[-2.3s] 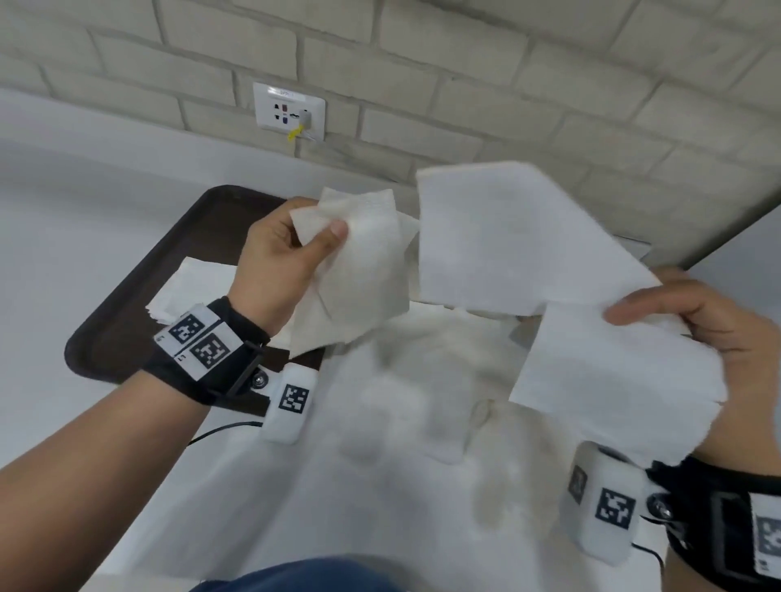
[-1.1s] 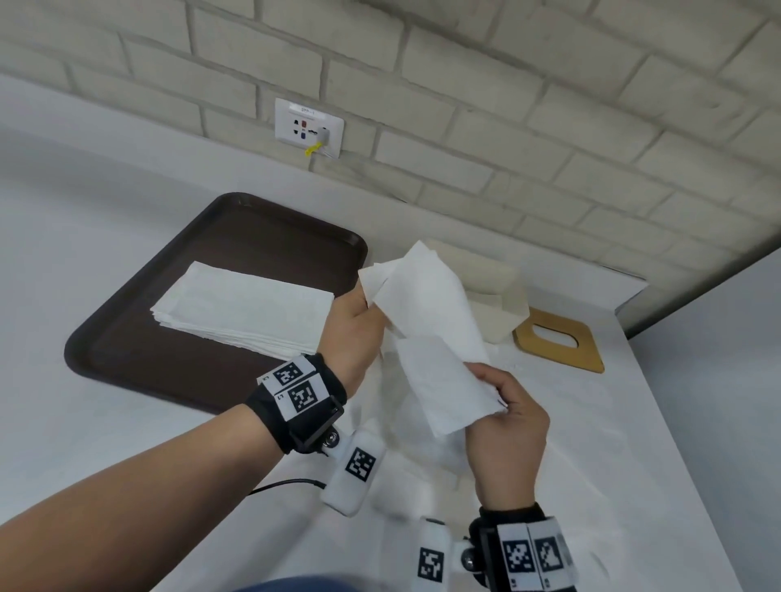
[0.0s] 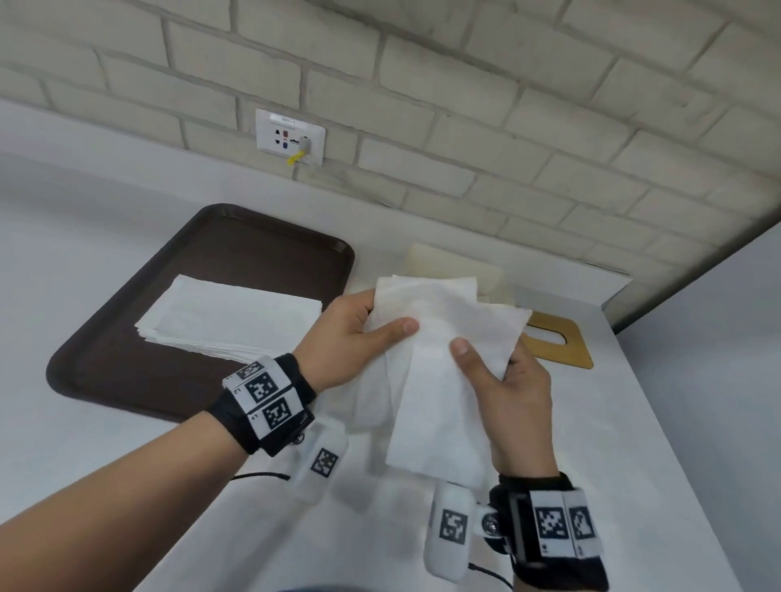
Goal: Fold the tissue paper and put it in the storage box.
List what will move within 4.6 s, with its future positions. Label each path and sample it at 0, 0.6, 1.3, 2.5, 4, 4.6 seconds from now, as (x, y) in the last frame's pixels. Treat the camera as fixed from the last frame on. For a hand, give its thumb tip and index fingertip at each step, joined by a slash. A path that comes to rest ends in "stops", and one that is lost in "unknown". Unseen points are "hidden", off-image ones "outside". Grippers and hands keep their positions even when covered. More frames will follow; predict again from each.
stack of white folded tissues: (433, 366) (424, 355) (435, 365) (428, 365) (341, 368) (353, 368)
white tissue sheet: hidden hidden hidden hidden (428, 431) (474, 411)
left hand: (408, 319)/(414, 303) (392, 324)/(403, 307) (391, 337)/(415, 319) (394, 318)/(410, 309) (324, 332)/(336, 316) (335, 335)/(350, 326)
right hand: (457, 342)/(468, 325) (458, 359)/(459, 353) (466, 360)/(472, 354) (472, 355)/(469, 375) (466, 420)/(446, 412) (498, 357)/(498, 357)

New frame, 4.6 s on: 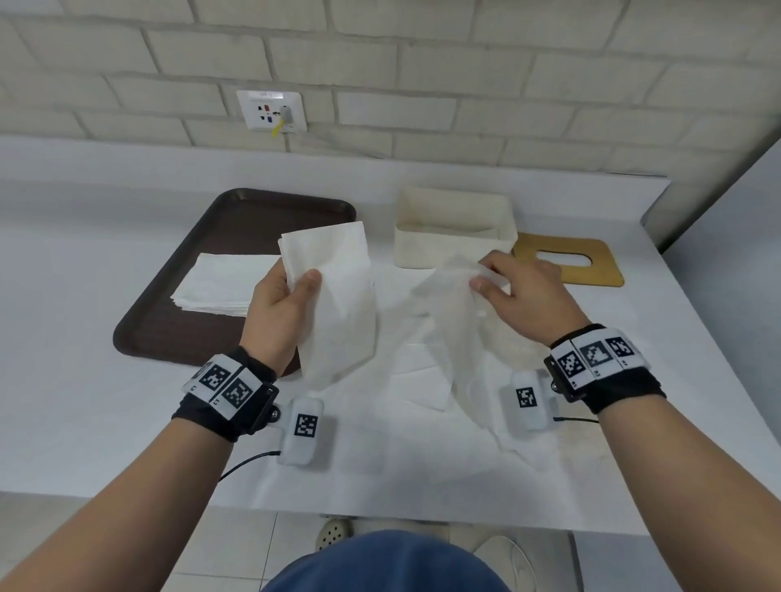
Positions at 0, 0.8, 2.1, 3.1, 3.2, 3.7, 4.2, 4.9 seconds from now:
stack of white folded tissues: (333, 300) (430, 314) (459, 286) (419, 293) (415, 312) (344, 256) (330, 256) (322, 252)
white tissue sheet: (461, 330) (497, 262) hidden hidden hidden hidden hidden hidden
few white tissue sheets: hidden hidden hidden hidden hidden (422, 346) (403, 327) (411, 303)
left hand: (311, 272)/(323, 262) (406, 255)/(416, 250) (434, 246)/(461, 246) (411, 271)/(413, 256) (402, 284)/(406, 274) (323, 228)/(322, 214) (308, 231)/(311, 218) (300, 227)/(302, 216)
right hand: (477, 274)/(481, 275) (476, 223)/(483, 233) (477, 243)/(486, 261) (436, 303)/(441, 275) (432, 319)/(434, 289) (463, 357)/(427, 340) (445, 313)/(439, 309) (455, 286)/(453, 290)

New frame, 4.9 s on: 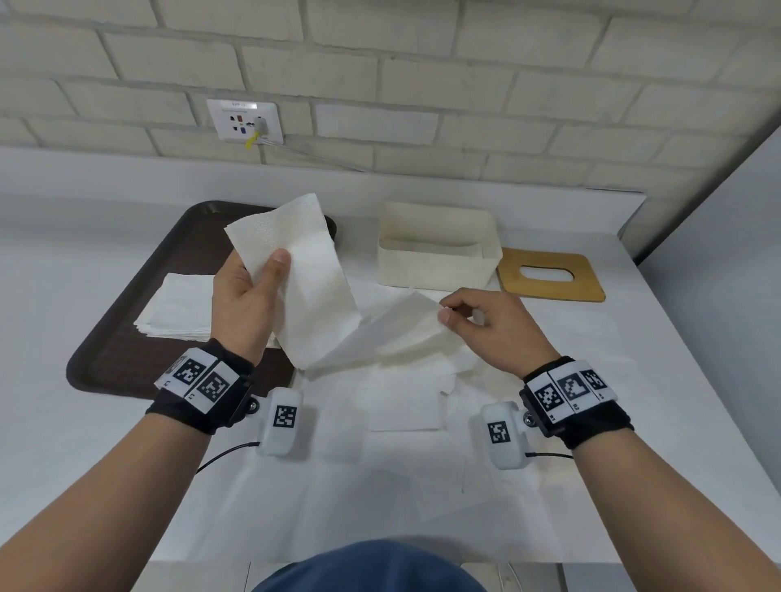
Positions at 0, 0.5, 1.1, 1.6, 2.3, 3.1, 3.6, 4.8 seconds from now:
stack of white folded tissues: (301, 278) (290, 270) (366, 270) (385, 312) (377, 311) (369, 275) (399, 293) (401, 284)
few white tissue sheets: (397, 330) (420, 293) (433, 306) (437, 300) (459, 299) (447, 266) (438, 284) (546, 175)
left hand: (277, 252)/(279, 240) (268, 244)/(278, 235) (350, 237)/(360, 239) (383, 265)/(386, 263) (359, 281)/(369, 270) (364, 266)/(380, 259) (402, 283)/(398, 265) (373, 285)/(391, 259)
right hand: (442, 312)/(441, 315) (466, 254)/(464, 252) (456, 232)/(462, 226) (418, 242)/(427, 235) (440, 266)/(448, 254) (473, 216)/(482, 206) (446, 246)/(456, 233) (586, 157)/(590, 156)

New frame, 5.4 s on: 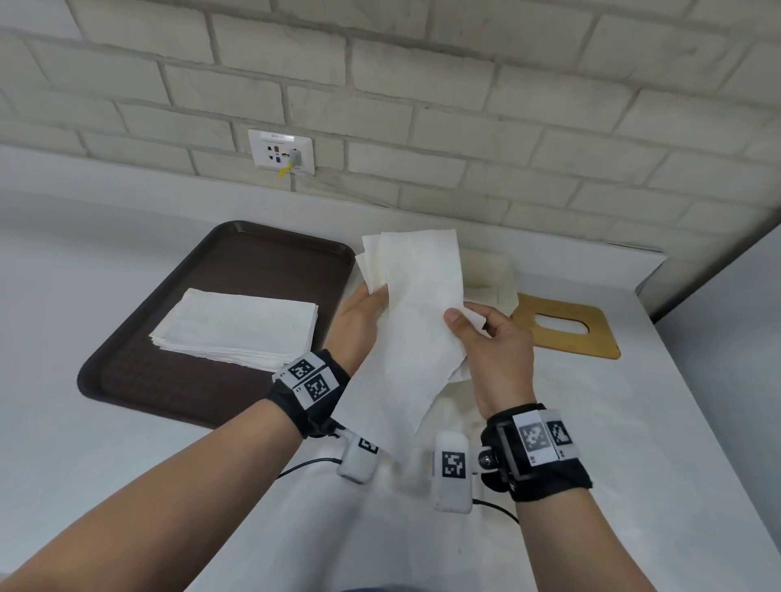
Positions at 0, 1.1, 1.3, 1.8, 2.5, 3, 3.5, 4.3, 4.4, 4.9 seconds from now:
stack of white folded tissues: (412, 323) (431, 305) (433, 319) (423, 312) (413, 325) (401, 333) (455, 318) (519, 365) (524, 361) (555, 389)
few white tissue sheets: (417, 342) (465, 306) hidden hidden hidden hidden hidden hidden hidden hidden
left hand: (385, 291)/(405, 288) (392, 277)/(407, 274) (407, 286)/(425, 276) (407, 290)/(419, 280) (406, 314)/(412, 299) (399, 321)/(396, 302) (434, 309)/(441, 296) (522, 369)/(512, 351) (519, 365)/(513, 356) (514, 384)/(499, 378)
right hand: (448, 305)/(455, 300) (486, 247)/(492, 239) (448, 251)/(453, 248) (438, 271)/(472, 244) (426, 353)/(434, 335) (420, 363)/(424, 344) (443, 347)/(461, 334) (514, 388)/(529, 366) (516, 391)/(534, 369) (599, 377)/(596, 368)

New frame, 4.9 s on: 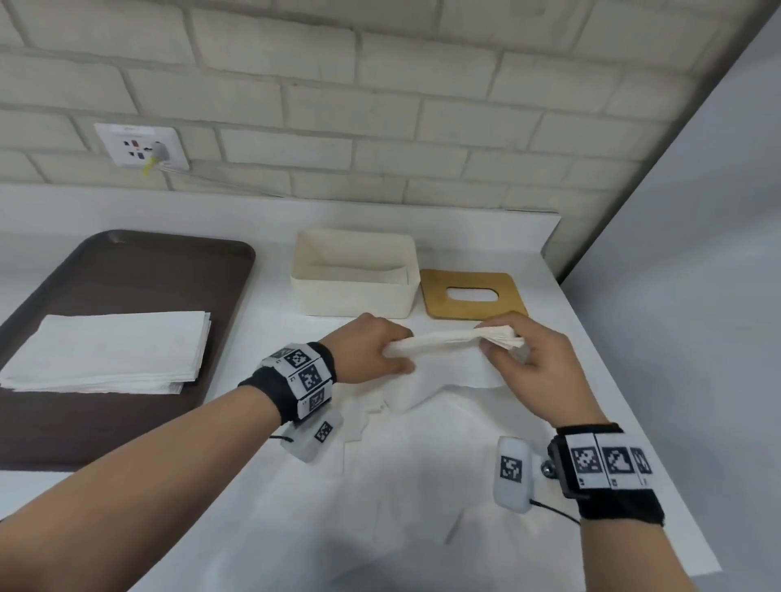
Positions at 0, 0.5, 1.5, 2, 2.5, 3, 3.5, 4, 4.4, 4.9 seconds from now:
stack of white folded tissues: (449, 361) (451, 372) (455, 306) (444, 307) (441, 311) (442, 332) (448, 326) (441, 308) (428, 253) (387, 247)
loose bunch of white tissues: (366, 421) (366, 421) (366, 421) (366, 421) (366, 421) (366, 421) (366, 421) (366, 421) (366, 421) (351, 393)
left hand: (415, 362)/(400, 359) (415, 361)/(417, 337) (450, 316)/(449, 293) (423, 317)/(420, 292) (427, 314)/(425, 294) (435, 331)/(422, 310) (429, 321)/(432, 306) (337, 348)/(323, 343) (376, 404)/(359, 380) (358, 374)/(348, 384)
right hand: (484, 343)/(478, 335) (483, 388)/(501, 366) (449, 311)/(475, 268) (442, 319)/(461, 297) (440, 334)/(454, 312) (442, 355)/(457, 332) (447, 345)/(459, 332) (448, 320)/(456, 310) (443, 265)/(450, 257) (406, 231)/(407, 222)

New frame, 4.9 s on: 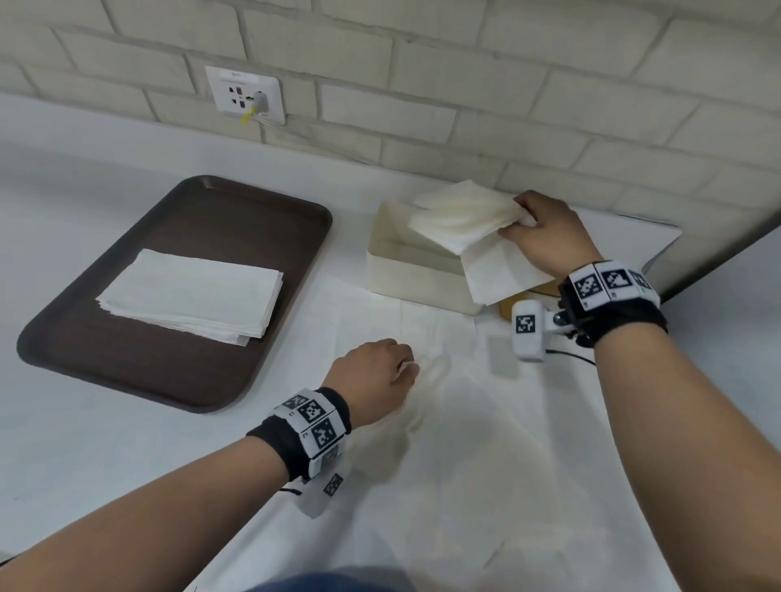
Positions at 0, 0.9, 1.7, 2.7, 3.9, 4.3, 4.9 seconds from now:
stack of white folded tissues: (478, 238) (418, 239) (417, 245) (434, 256) (434, 256) (434, 256) hidden
loose bunch of white tissues: (412, 388) (407, 364) (420, 344) (390, 297) (383, 322) (364, 360) (407, 317)
left hand: (420, 368)/(406, 374) (396, 360)/(403, 348) (402, 352)/(409, 357) (397, 322)/(407, 320) (411, 277)/(421, 279) (414, 312)/(434, 292) (380, 317)/(384, 301)
right hand: (502, 223)/(503, 213) (442, 231)/(434, 219) (454, 252)/(442, 240) (474, 224)/(451, 222) (401, 344)/(442, 255) (376, 341)/(383, 329) (439, 329)/(456, 301)

